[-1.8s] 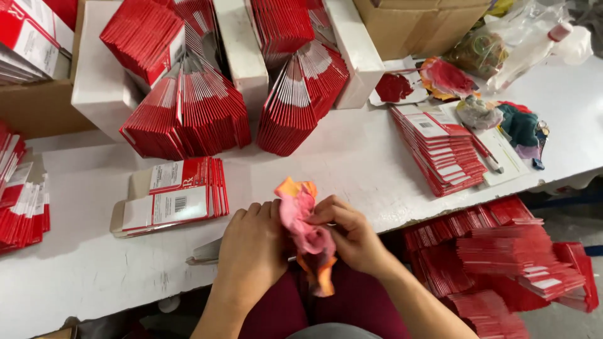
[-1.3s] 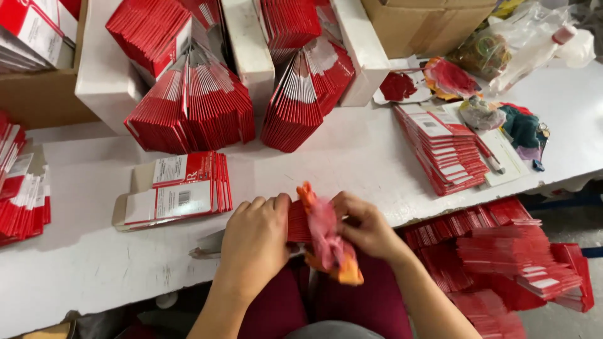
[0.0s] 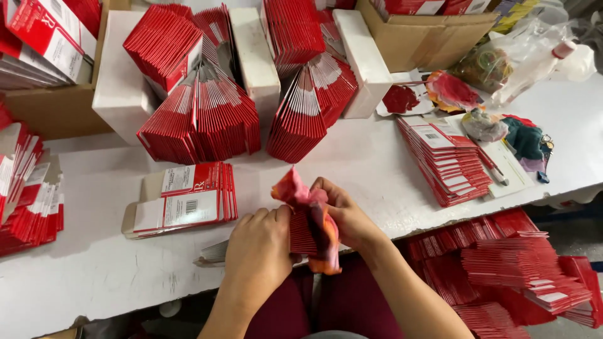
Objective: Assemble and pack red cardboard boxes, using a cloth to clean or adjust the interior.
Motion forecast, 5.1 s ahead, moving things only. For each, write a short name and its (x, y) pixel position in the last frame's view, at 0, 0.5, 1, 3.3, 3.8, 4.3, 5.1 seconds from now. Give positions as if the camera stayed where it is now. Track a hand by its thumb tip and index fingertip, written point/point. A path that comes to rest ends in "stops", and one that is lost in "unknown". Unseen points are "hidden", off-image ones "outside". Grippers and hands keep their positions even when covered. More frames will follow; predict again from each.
red-stained pink and orange cloth: (312, 215) (321, 215) (338, 241) (374, 190) stops
stack of flat red cartons: (296, 233) (297, 235) (292, 243) (237, 292) (231, 295) (217, 299) (120, 325)
left hand: (284, 243)/(285, 225) (282, 244)/(285, 219) (283, 256)/(284, 228) (230, 315)/(227, 255) (224, 321)/(223, 258) (207, 314)/(206, 259) outside/(102, 253)
right hand: (307, 203)/(310, 201) (320, 198)/(321, 202) (344, 230)/(346, 222) unknown

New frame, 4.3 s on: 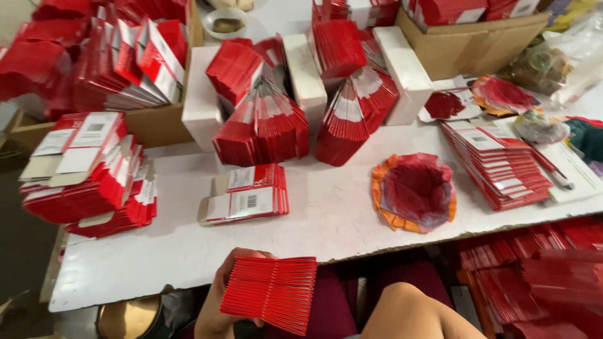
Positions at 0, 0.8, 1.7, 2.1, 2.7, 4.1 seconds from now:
stack of flat red cartons: (270, 292) (198, 301) (193, 204) (193, 209) (178, 213) (165, 201)
left hand: (263, 303)/(261, 257) (213, 325)/(184, 244) (199, 231)/(187, 225) (173, 210)/(183, 199) (156, 210)/(158, 223) (166, 210)/(155, 204)

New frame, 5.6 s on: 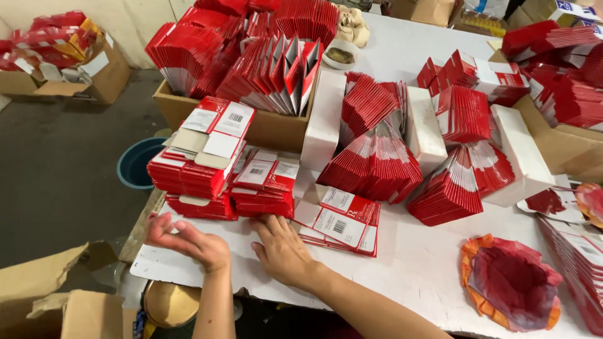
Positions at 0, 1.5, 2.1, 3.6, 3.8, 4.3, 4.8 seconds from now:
stack of flat red cartons: (577, 264) (577, 264) (594, 276) (461, 295) (480, 287) (465, 285) (492, 285)
right hand: (255, 247)/(252, 226) outside outside (477, 332)/(510, 282) (484, 318)/(532, 280) (462, 311)/(536, 276) (488, 319)/(511, 267)

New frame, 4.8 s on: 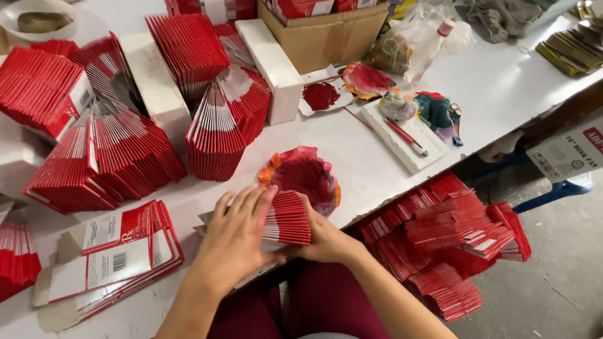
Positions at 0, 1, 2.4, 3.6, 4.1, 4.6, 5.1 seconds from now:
red-stained pink and orange cloth: (301, 179) (296, 208) (278, 192) (306, 213) (313, 196) (323, 220) (327, 220)
left hand: (286, 253)/(265, 179) (284, 238)/(266, 213) (292, 236)/(270, 214) (290, 237)/(270, 208) (290, 235)/(269, 211) (287, 233)/(269, 210) (273, 228)/(266, 209)
right hand: (283, 252)/(285, 192) (301, 201)/(304, 192) (315, 193)/(309, 189) (294, 192)/(295, 189) (289, 179)/(286, 183) (317, 199)/(316, 197) (323, 198)/(323, 197)

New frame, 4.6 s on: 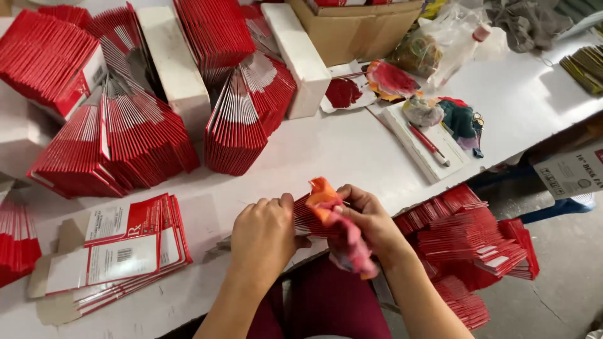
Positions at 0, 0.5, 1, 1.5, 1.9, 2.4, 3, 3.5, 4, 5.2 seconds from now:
red-stained pink and orange cloth: (339, 226) (345, 226) (347, 218) (328, 239) (316, 218) (342, 205) (312, 238) (289, 266) (306, 271) (375, 197)
stack of flat red cartons: (300, 218) (300, 218) (299, 216) (291, 224) (294, 224) (299, 225) (279, 268) (275, 248) (271, 229) (265, 248)
left hand: (303, 238)/(287, 213) (289, 231)/(283, 211) (294, 235)/(282, 215) (298, 234)/(284, 212) (307, 243)/(287, 215) (293, 244)/(286, 215) (297, 262)/(283, 240) (282, 258)/(271, 248) (283, 262)/(264, 243) (270, 262)/(239, 236)
right hand: (337, 205)/(335, 202) (344, 204)/(343, 203) (347, 206)/(350, 201) (339, 213)/(340, 201) (314, 198)/(315, 189) (355, 196)/(345, 185) (330, 237)/(324, 225) (310, 269)/(302, 263) (321, 269)/(321, 261) (378, 185)/(374, 179)

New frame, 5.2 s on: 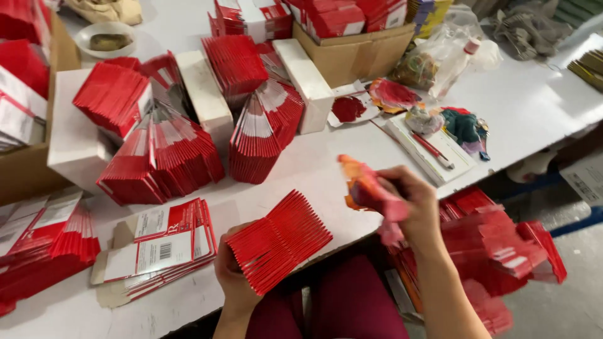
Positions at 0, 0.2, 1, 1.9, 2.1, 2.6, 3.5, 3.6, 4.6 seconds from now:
red-stained pink and orange cloth: (373, 195) (342, 228) (343, 222) (349, 191) (357, 185) (357, 185) (362, 179) (340, 191) (290, 242)
stack of flat red cartons: (278, 241) (279, 237) (282, 227) (292, 259) (299, 250) (298, 224) (293, 260) (299, 261) (298, 296)
left hand: (282, 253)/(255, 230) (288, 251)/(260, 225) (301, 250)/(268, 220) (261, 252)/(269, 226) (266, 252)/(278, 228) (299, 263)/(262, 180) (269, 271)/(299, 228) (271, 271)/(297, 230) (265, 297)/(292, 240)
right hand: (375, 184)/(371, 179) (361, 220)/(360, 212) (351, 219)/(350, 208) (390, 161)/(380, 158) (362, 234)/(378, 175) (304, 256)/(340, 176) (374, 186)/(373, 171) (362, 209)/(362, 193) (300, 224)/(293, 213)

